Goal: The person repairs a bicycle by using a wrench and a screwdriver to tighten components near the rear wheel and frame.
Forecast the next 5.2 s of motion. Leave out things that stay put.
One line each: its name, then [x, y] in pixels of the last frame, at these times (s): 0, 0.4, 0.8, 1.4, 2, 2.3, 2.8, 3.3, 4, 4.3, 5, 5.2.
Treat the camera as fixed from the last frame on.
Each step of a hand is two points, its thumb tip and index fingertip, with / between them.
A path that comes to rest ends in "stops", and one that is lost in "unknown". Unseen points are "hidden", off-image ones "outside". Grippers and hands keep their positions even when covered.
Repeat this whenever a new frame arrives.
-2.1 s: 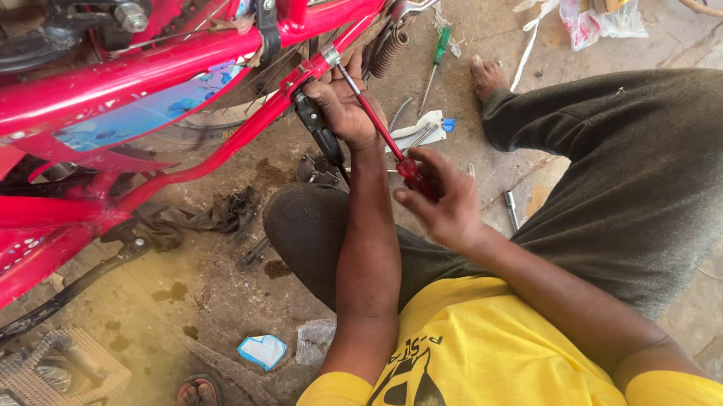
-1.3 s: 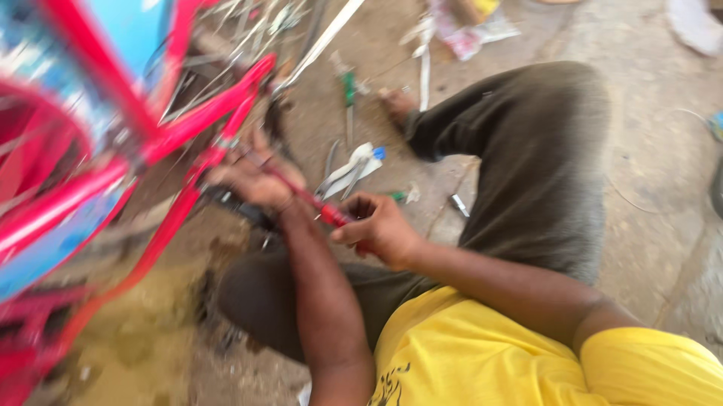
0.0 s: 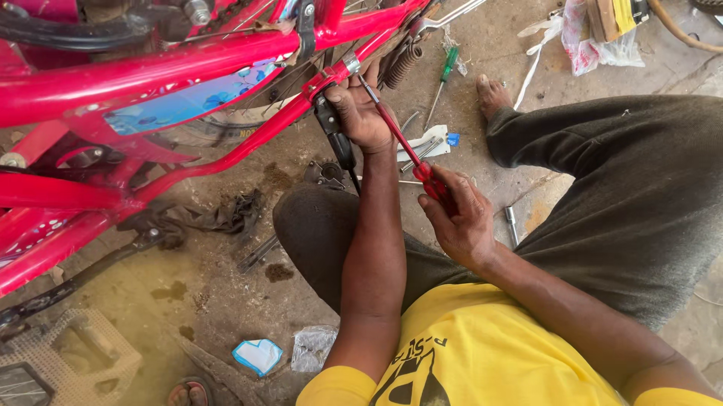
red-handled screwdriver: [407, 147] [409, 146] [407, 144] [397, 144] [395, 144] [395, 146] [399, 149] [399, 152] [397, 157] [432, 143] [459, 131] [450, 137]
black bicycle pedal and crank: [62, 291] [62, 291] [62, 291] [62, 291] [62, 291] [62, 291] [62, 291] [62, 291] [62, 291] [62, 291] [199, 202] [240, 192]
left hand: [331, 98]/[348, 57] [336, 101]/[352, 58] [335, 99]/[349, 60] [329, 98]/[334, 62] [323, 102]/[332, 69] [319, 104]/[334, 72] [326, 108]/[328, 73] [324, 105]/[333, 69] [316, 109]/[327, 76] [353, 104]/[358, 84] [174, 231]/[153, 225] [261, 204]/[248, 203]
right hand: [422, 199]/[436, 166] [435, 185]/[436, 164] [430, 187]/[435, 168] [413, 184]/[415, 167] [416, 183]/[413, 175] [409, 198]/[425, 163] [415, 194]/[428, 163] [431, 174]/[412, 174] [437, 169]/[405, 167] [461, 166]/[441, 151] [470, 150]/[458, 137] [462, 155]/[452, 140]

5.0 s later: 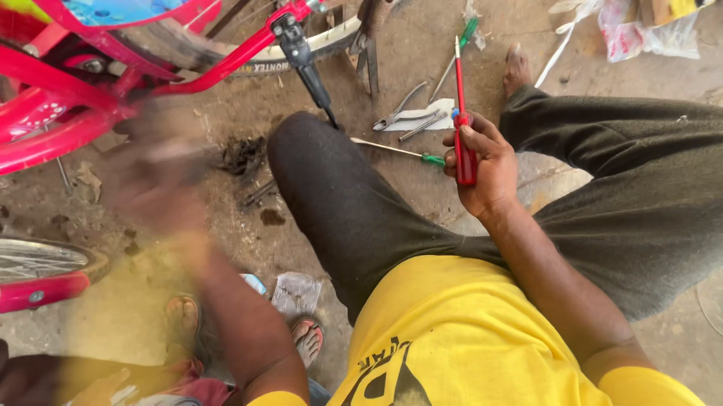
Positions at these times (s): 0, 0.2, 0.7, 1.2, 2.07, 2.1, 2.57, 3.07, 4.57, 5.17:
red-handled screwdriver: [462, 113] [451, 118] [444, 127] [449, 128] [600, 130] [622, 127] [537, 57] outside [444, 62] [444, 62]
black bicycle pedal and crank: [158, 141] [225, 141] [182, 199] [77, 226] [203, 176] [198, 169] [191, 209] stops
left hand: [157, 169]/[139, 161] [256, 159]/[244, 156] [200, 215]/[183, 212] [137, 218]/[86, 219] [231, 174]/[216, 163] [229, 167]/[213, 156] [308, 38]/[290, 3] [384, 51]/[355, 24] [405, 20]/outside [393, 14]/[350, 3]
right hand: [469, 134]/[461, 119] [459, 138]/[454, 122] [448, 143]/[444, 129] [450, 141]/[449, 126] [580, 156]/[596, 137] [604, 151]/[621, 132] unknown

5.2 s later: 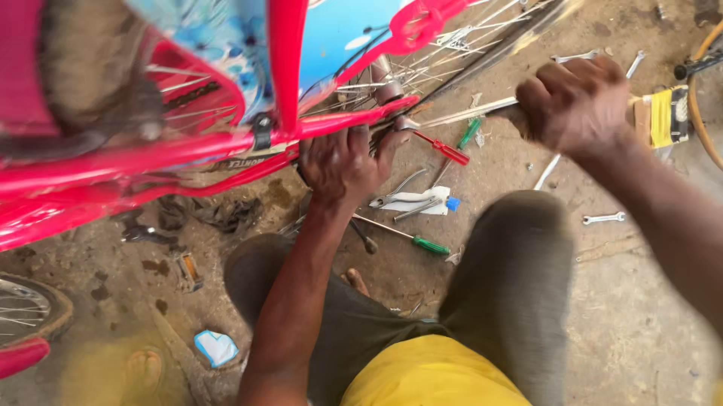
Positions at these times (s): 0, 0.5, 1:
left hand: [405, 128]/[368, 112] [411, 133]/[373, 115] [411, 147]/[374, 128]
right hand: [519, 101]/[547, 110] [509, 125]/[545, 116] [535, 105]/[494, 90]

